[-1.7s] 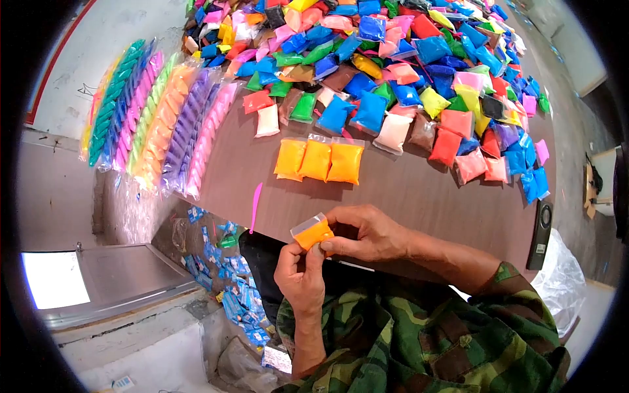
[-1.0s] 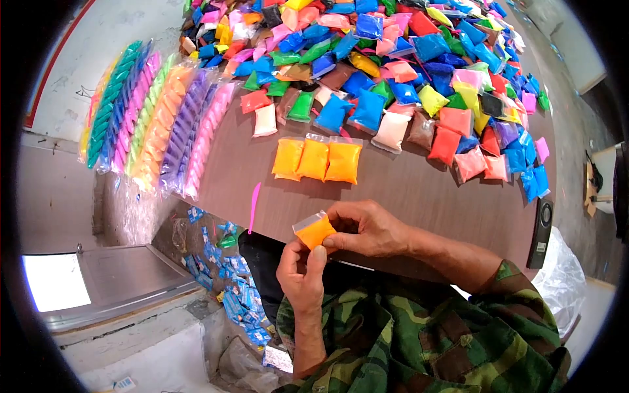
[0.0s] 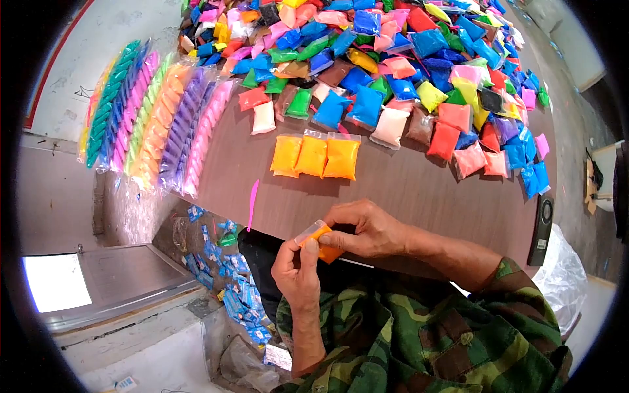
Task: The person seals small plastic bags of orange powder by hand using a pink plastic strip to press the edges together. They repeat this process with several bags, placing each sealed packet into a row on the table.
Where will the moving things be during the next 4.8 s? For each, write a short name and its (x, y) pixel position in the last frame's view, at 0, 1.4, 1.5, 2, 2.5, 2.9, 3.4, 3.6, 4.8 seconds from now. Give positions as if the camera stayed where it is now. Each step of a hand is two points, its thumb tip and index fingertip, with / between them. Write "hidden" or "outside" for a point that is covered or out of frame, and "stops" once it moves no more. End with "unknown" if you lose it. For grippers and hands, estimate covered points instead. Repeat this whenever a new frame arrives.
small plastic bag of orange powder: (318, 240) (312, 226) (312, 227) (314, 230) (319, 235) (323, 241) (331, 261) (318, 267) (261, 262)
left hand: (310, 241)/(309, 237) (325, 245)/(316, 234) (323, 245)/(314, 236) (317, 245)/(313, 236) (317, 244)/(315, 236) (316, 243)/(316, 238) (319, 263)/(321, 255) (303, 273)/(302, 260) (259, 281)/(257, 273)
right hand: (325, 241)/(321, 234) (326, 234)/(318, 218) (325, 239)/(317, 222) (325, 241)/(320, 229) (325, 235)/(323, 232) (325, 234)/(321, 229) (335, 253)/(330, 245) (325, 255)/(322, 246) (268, 257)/(268, 246)

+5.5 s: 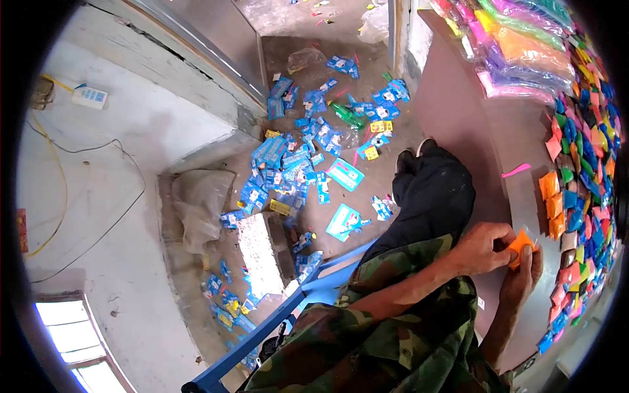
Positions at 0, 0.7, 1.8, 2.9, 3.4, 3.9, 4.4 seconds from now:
small plastic bag of orange powder: (520, 246) (520, 253) (516, 244) (529, 249) (533, 241) (542, 235) (547, 240)
left hand: (513, 255)/(512, 247) (516, 259)/(516, 250) (518, 246)/(514, 243) (536, 251)/(530, 248) (540, 248)/(536, 233) (543, 243)/(541, 223) (546, 251)/(545, 234)
right hand: (529, 248)/(526, 239) (528, 253)/(524, 245) (519, 250)/(515, 240) (531, 258)/(526, 253) (533, 249)/(531, 242) (549, 248)/(544, 238) (554, 251)/(547, 244)

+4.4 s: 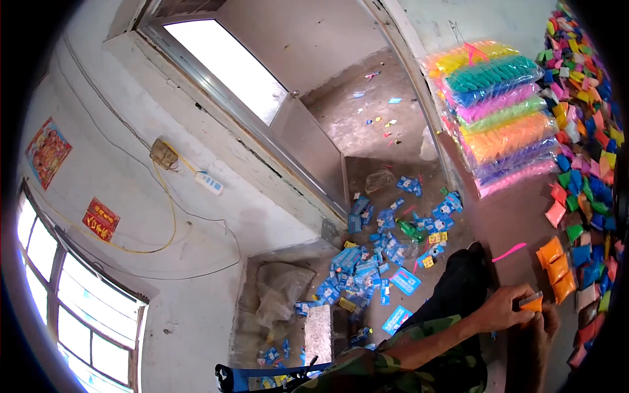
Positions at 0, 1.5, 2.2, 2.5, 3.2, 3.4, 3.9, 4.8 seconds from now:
left hand: (529, 313)/(531, 298) (526, 318)/(527, 309) (527, 319)/(526, 310) (527, 314)/(526, 309) (533, 313)/(530, 310) (527, 312)/(525, 310) (527, 306)/(526, 302) (531, 315)/(529, 308)

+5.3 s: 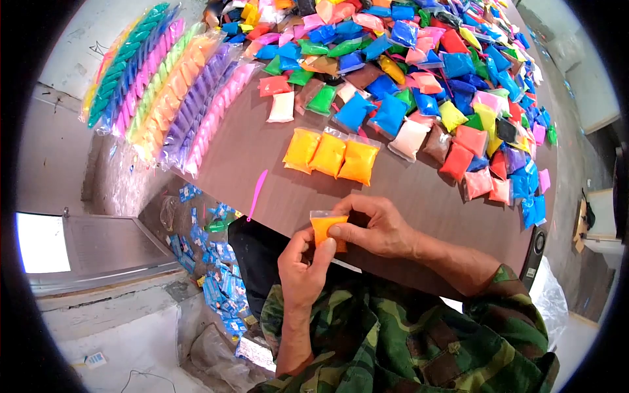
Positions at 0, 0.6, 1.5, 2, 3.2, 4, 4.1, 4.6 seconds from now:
small plastic bag of orange powder: (327, 230) (328, 235) (327, 236) (348, 237) (350, 238) (351, 243) (351, 242) (357, 241)
pink plastic strip: (257, 194) (257, 194) (257, 194) (257, 194) (270, 202) (332, 228) (329, 226) (359, 228)
left hand: (327, 238)/(324, 232) (321, 234)/(322, 232) (333, 250)/(318, 238) (266, 222)/(252, 206) (261, 231)/(259, 218) (316, 237)/(312, 240) (317, 236)/(312, 237) (344, 234)/(338, 231)
right hand: (334, 231)/(333, 220) (333, 235)/(331, 226) (331, 228)/(332, 213) (365, 268)/(359, 237) (353, 281)/(346, 241) (358, 271)/(349, 250) stops

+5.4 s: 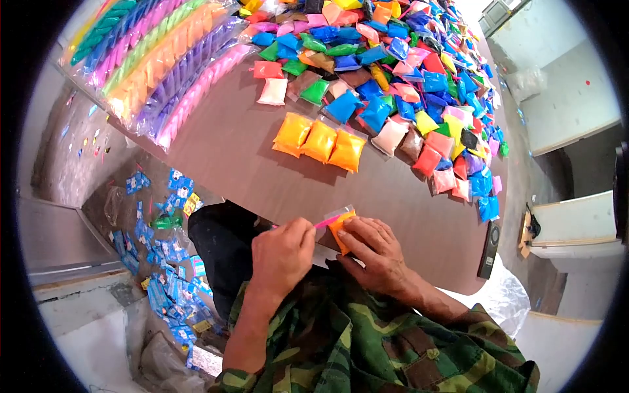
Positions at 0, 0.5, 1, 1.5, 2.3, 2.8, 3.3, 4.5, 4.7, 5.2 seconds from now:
small plastic bag of orange powder: (342, 229) (342, 228) (345, 230) (346, 230) (343, 228) (345, 227) (344, 227) (354, 224) stops
pink plastic strip: (323, 224) (316, 212) (329, 226) (333, 236) (326, 235) (324, 236) (311, 228) (345, 225) (337, 218) (332, 211)
left hand: (311, 230)/(305, 232) (307, 223)/(301, 225) (322, 235)/(317, 234) (321, 242)/(315, 245) (317, 243)/(312, 245) (314, 246)/(309, 244) (308, 243)/(304, 244) (340, 239)/(340, 225) (329, 236)/(330, 223) (325, 231)/(326, 217)
right hand: (345, 257)/(342, 234) (345, 256)/(344, 236) (349, 254)/(349, 237) (351, 252)/(351, 234) (350, 247)/(353, 231) (350, 244)/(354, 231) (349, 242)/(354, 229) (358, 232)/(363, 213) (357, 233)/(362, 216) (363, 227)/(367, 214)

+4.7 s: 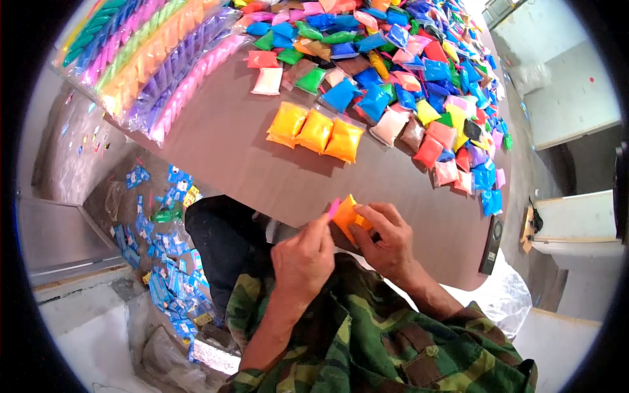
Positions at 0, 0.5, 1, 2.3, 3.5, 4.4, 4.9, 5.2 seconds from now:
small plastic bag of orange powder: (350, 217) (348, 217) (345, 223) (337, 223) (334, 217) (315, 199) (282, 187) (282, 185)
pink plastic strip: (332, 211) (326, 205) (330, 201) (315, 212) (308, 213) (233, 179) stops
left hand: (325, 229)/(326, 216) (321, 224)/(322, 210) (325, 226)/(327, 208) (310, 237)/(311, 221) (301, 239)/(302, 222) (231, 195)/(229, 183) (230, 198)/(228, 185) (227, 198)/(227, 185)
right hand: (354, 227)/(359, 209) (360, 220)/(364, 207) (352, 227)/(357, 208) (351, 231)/(353, 218) (342, 235)/(352, 217) (334, 214)/(333, 202) (297, 192)/(309, 177) (292, 191)/(307, 182)

